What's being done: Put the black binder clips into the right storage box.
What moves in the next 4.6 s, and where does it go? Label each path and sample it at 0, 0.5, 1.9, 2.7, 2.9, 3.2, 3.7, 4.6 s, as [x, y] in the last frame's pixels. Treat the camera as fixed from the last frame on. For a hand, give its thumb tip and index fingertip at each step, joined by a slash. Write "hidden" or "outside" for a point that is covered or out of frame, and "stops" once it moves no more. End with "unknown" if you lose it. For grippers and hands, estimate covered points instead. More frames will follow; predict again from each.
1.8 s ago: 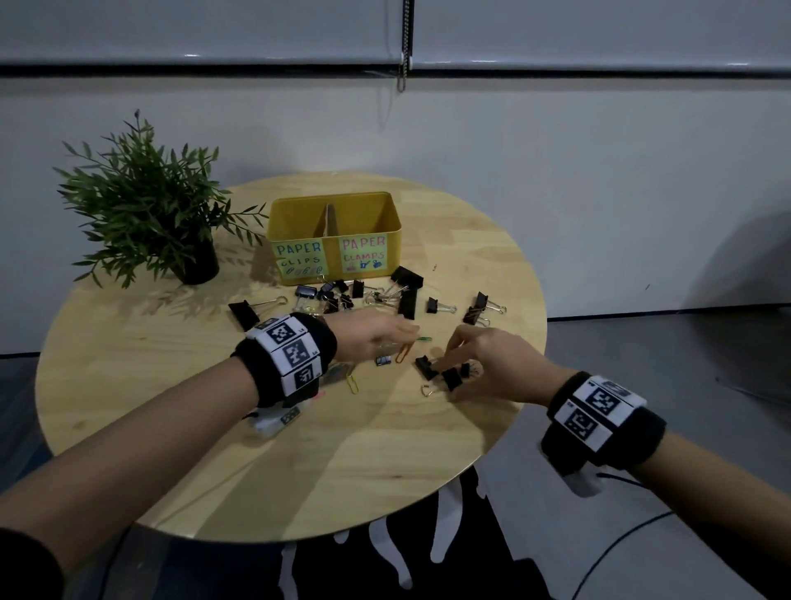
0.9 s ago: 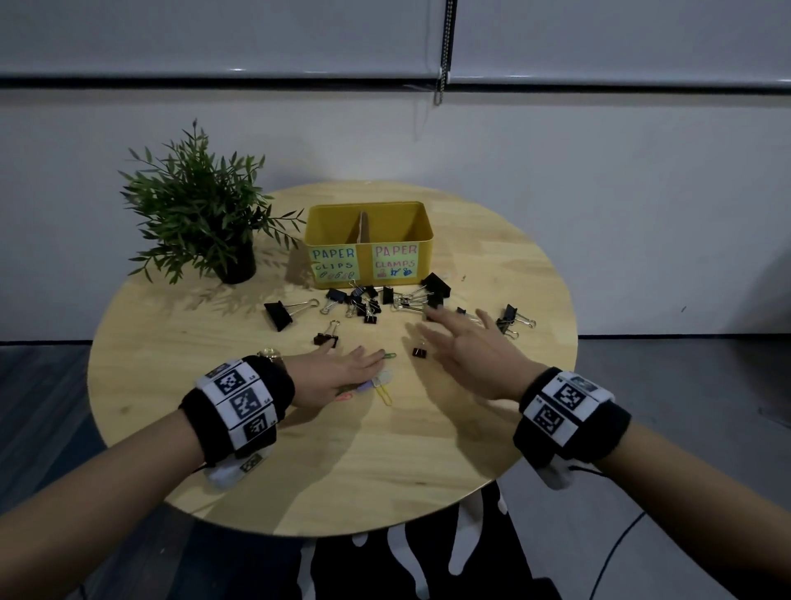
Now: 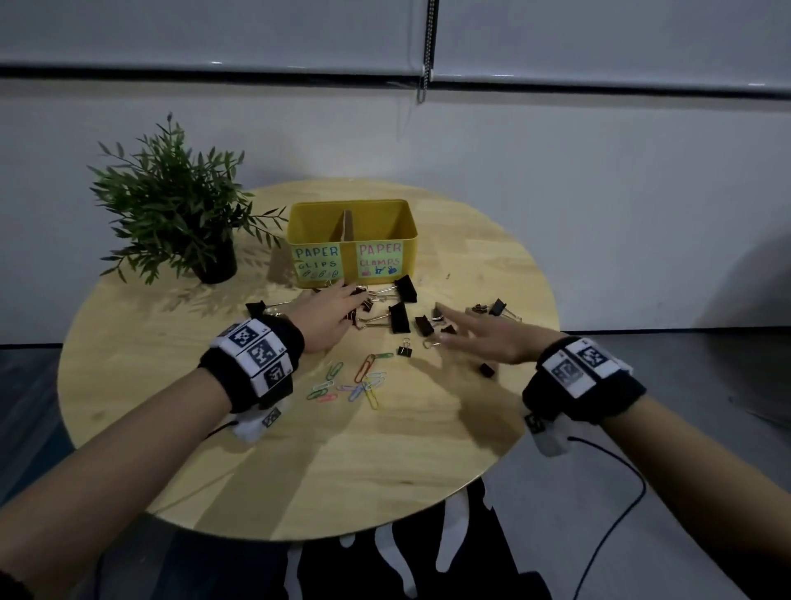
blue paper clip: [356, 393] [356, 393] [356, 393] [356, 393] [356, 393] [356, 393] [373, 405] [337, 269]
red paper clip: [365, 369] [365, 369] [347, 374] hidden hidden hidden hidden hidden
left hand: [350, 316]/[368, 291] [338, 383]/[351, 359] [318, 375]/[317, 387] [293, 396]/[296, 398] [305, 379]/[304, 382] [305, 347]/[302, 353] [300, 211]/[292, 218] [311, 403]/[329, 393]
right hand: [432, 338]/[435, 305] [458, 358]/[460, 330] [359, 369]/[358, 367] [316, 215]/[324, 213] [326, 225]/[322, 220] [361, 365]/[336, 359] [372, 394]/[355, 395] [347, 266]/[345, 266]

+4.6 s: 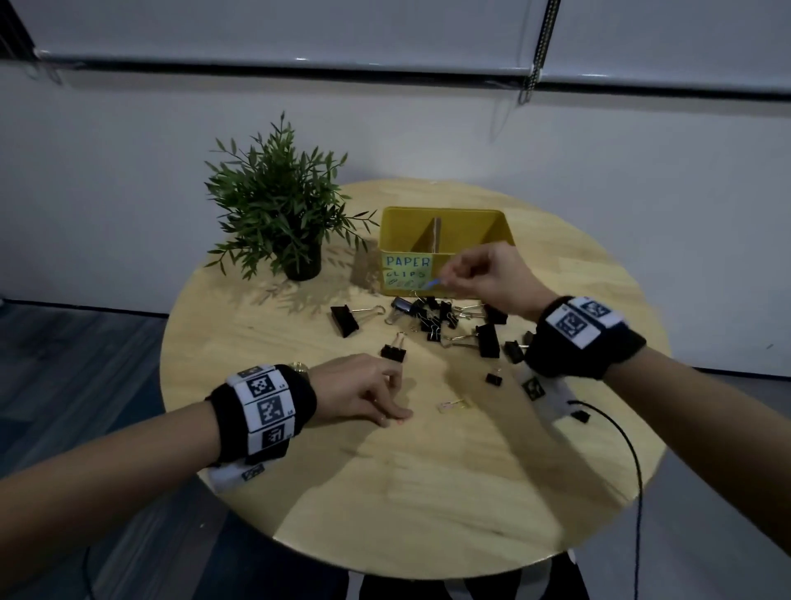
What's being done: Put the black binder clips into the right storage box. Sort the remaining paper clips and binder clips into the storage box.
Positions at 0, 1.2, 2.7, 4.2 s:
left hand: [395, 423]/[412, 414] [401, 215]/[399, 215] [369, 384]/[369, 382] [355, 414]/[367, 419]
right hand: [445, 282]/[443, 282] [440, 407]/[443, 400] [402, 241]/[408, 233] [507, 422]/[508, 363]

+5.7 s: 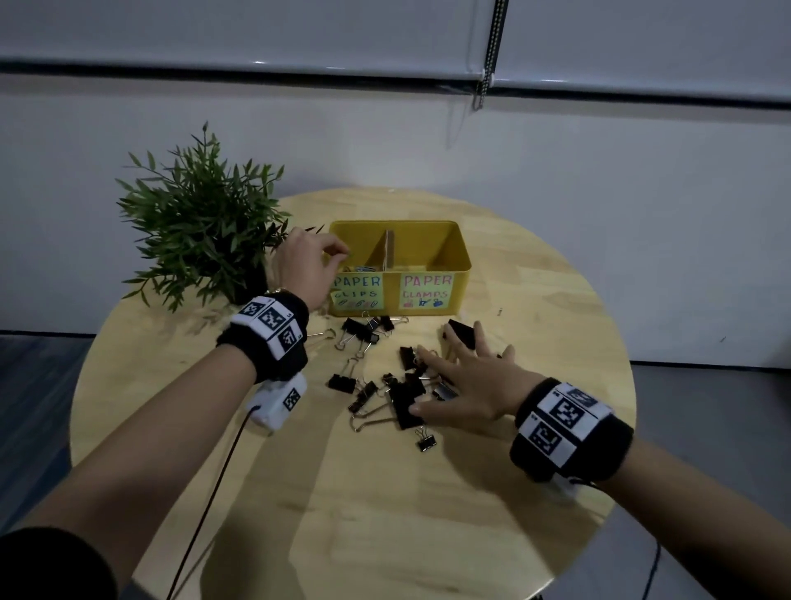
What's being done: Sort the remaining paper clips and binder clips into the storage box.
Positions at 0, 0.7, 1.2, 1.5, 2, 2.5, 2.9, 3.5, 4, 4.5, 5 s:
large black binder clip: [461, 334] [465, 344] [465, 344] [434, 336] [423, 326] [414, 326] [424, 333] stops
bunch of black binder clips: hidden hidden hidden hidden [406, 372] [389, 359] [359, 344] [390, 234] [407, 248] hidden hidden
left hand: [348, 254]/[351, 248] [313, 287]/[307, 311] [348, 375]/[336, 330] [401, 414]/[395, 351] [404, 407]/[382, 357] [380, 386]/[373, 347] [355, 353]/[363, 346] [397, 248]/[397, 246] [422, 266]/[411, 231] [399, 256]/[402, 258] [382, 340]/[388, 336]
right hand: [411, 411]/[416, 349] [344, 437]/[333, 374] [484, 397]/[488, 349] [430, 428]/[430, 355] [407, 414]/[418, 358] [429, 364]/[429, 350] [450, 279]/[454, 271] [429, 218]/[434, 210] [463, 270]/[465, 285] [457, 268]/[460, 256] [482, 390]/[478, 334]

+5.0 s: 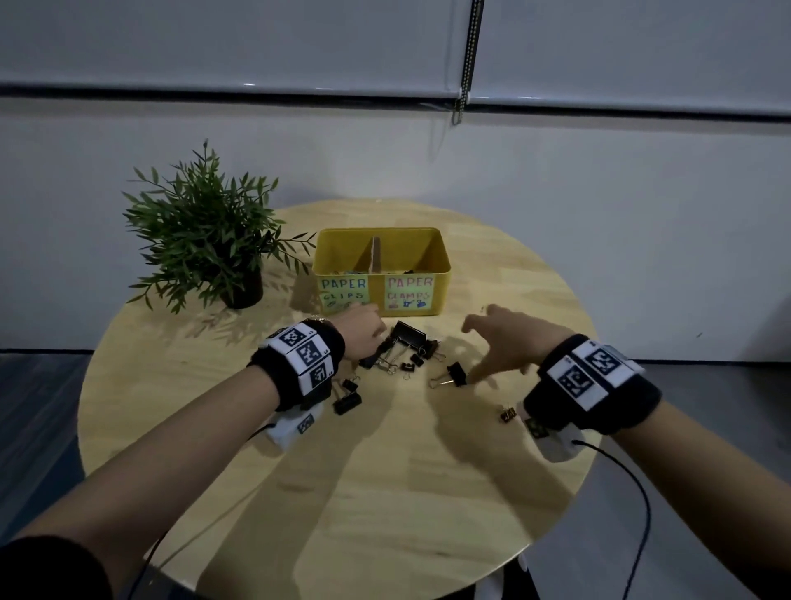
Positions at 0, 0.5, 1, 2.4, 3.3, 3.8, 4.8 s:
bunch of small black binder clips: [398, 355] [398, 359] [375, 367] [387, 264] hidden hidden hidden
black binder clips with silver handles: hidden hidden hidden [455, 371] [438, 374] [422, 245] hidden
small black binder clip: hidden hidden hidden [381, 356] [381, 356] [330, 369] [368, 322]
left hand: [372, 337]/[378, 334] [390, 396]/[377, 346] [384, 389]/[372, 347] [408, 277]/[406, 264] [353, 341]/[400, 330] [322, 401]/[343, 359] [373, 335]/[377, 323]
right hand: [465, 377]/[460, 327] [433, 396]/[437, 336] [400, 376]/[399, 330] [430, 317]/[446, 300] [435, 404]/[433, 378] [428, 256]/[421, 239] [436, 296]/[408, 278]

